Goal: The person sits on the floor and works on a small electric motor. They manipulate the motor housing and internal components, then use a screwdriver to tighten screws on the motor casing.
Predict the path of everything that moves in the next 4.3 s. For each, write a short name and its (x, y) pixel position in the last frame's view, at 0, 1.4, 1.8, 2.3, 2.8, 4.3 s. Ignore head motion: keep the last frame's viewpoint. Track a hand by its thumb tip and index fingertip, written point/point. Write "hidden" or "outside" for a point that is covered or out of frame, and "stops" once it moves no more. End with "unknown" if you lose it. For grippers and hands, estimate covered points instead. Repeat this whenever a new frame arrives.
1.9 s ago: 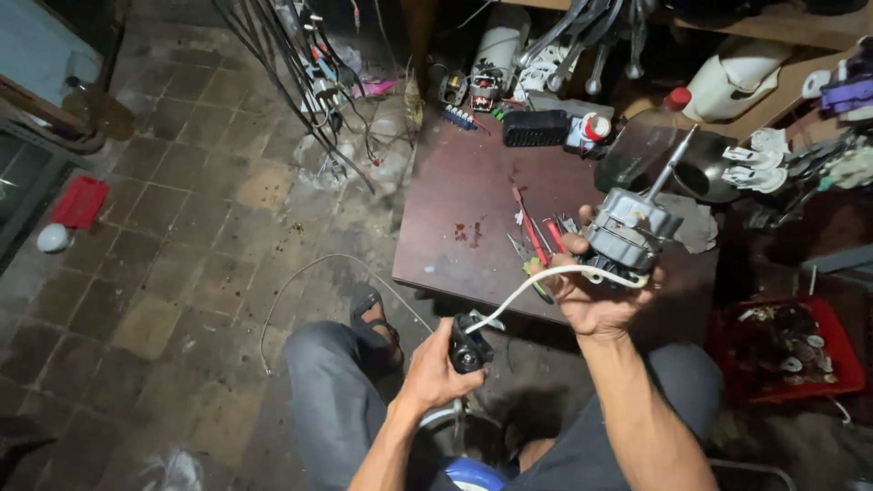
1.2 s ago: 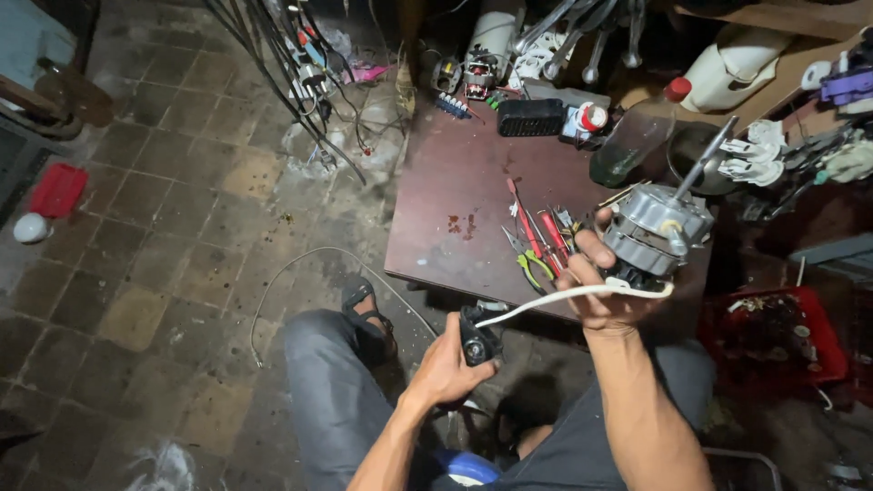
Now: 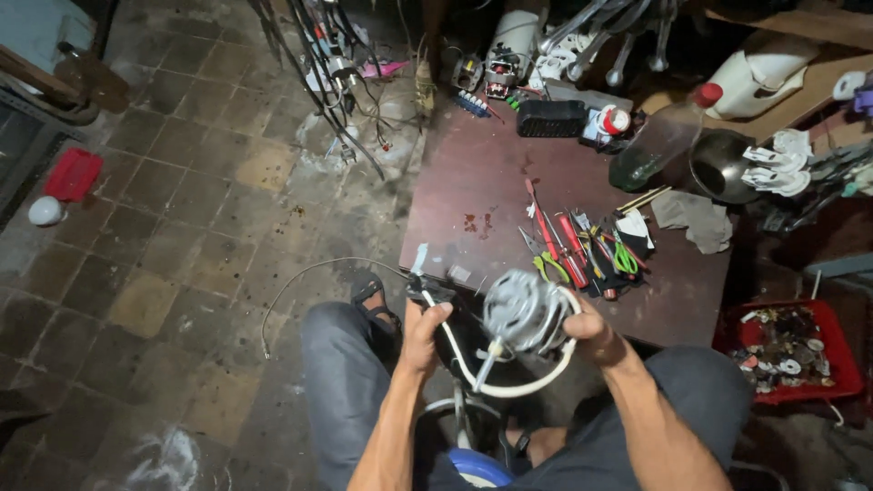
silver electric fan motor with white cable: (527, 312) (531, 282) (536, 274) (538, 267) (534, 270) (462, 284)
black plastic fan neck and stand: (453, 327) (474, 329) (482, 335) (489, 344) (493, 353) (479, 369)
left hand: (453, 310)/(442, 292) (503, 332)/(465, 311) (524, 318)/(480, 305) (513, 313)/(489, 301) (512, 341)/(490, 286) (448, 299)/(458, 291)
right hand: (542, 343)/(526, 310) (541, 321)/(534, 268) (551, 304)/(538, 266) (547, 283)/(530, 267) (548, 278)/(539, 232) (513, 392)/(505, 263)

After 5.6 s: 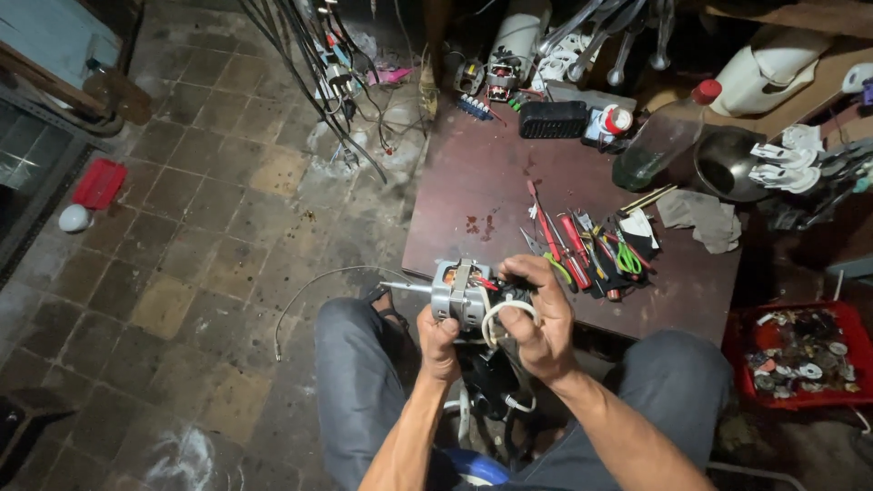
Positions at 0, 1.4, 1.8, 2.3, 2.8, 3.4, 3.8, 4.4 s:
silver electric fan motor with white cable: (467, 293) (432, 282) (424, 270) (405, 262) (408, 260) (412, 257) (407, 266) (426, 281)
black plastic fan neck and stand: (490, 375) (474, 358) (471, 354) (460, 341) (444, 339) (435, 349) (430, 358) (462, 396)
left hand: (464, 313)/(470, 308) (432, 298)/(435, 299) (407, 279)/(439, 276) (375, 280)/(400, 250) (377, 265)/(410, 239) (375, 263)/(413, 253) (362, 269)/(411, 253) (384, 262)/(426, 263)
right hand: (504, 309)/(506, 264) (461, 320)/(479, 327) (489, 294)/(485, 287) (451, 383)/(443, 299) (428, 371)/(445, 291) (417, 376)/(444, 337) (413, 386)/(429, 342) (447, 318)/(450, 315)

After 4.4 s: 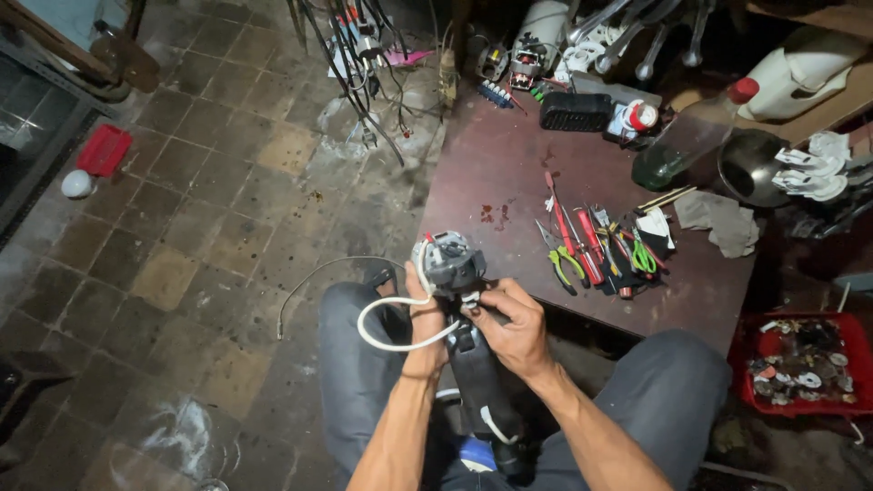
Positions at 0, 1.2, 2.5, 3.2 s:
silver electric fan motor with white cable: (449, 265) (467, 273) (465, 317) (403, 266)
black plastic fan neck and stand: (480, 382) (481, 399) (473, 436) (470, 356)
left hand: (408, 242)/(447, 247) (463, 257)/(473, 259) (471, 369)/(432, 263) (440, 285)/(381, 246)
right hand: (468, 303)/(471, 300) (473, 325)/(516, 261) (491, 370)/(487, 278) (473, 401)/(487, 321)

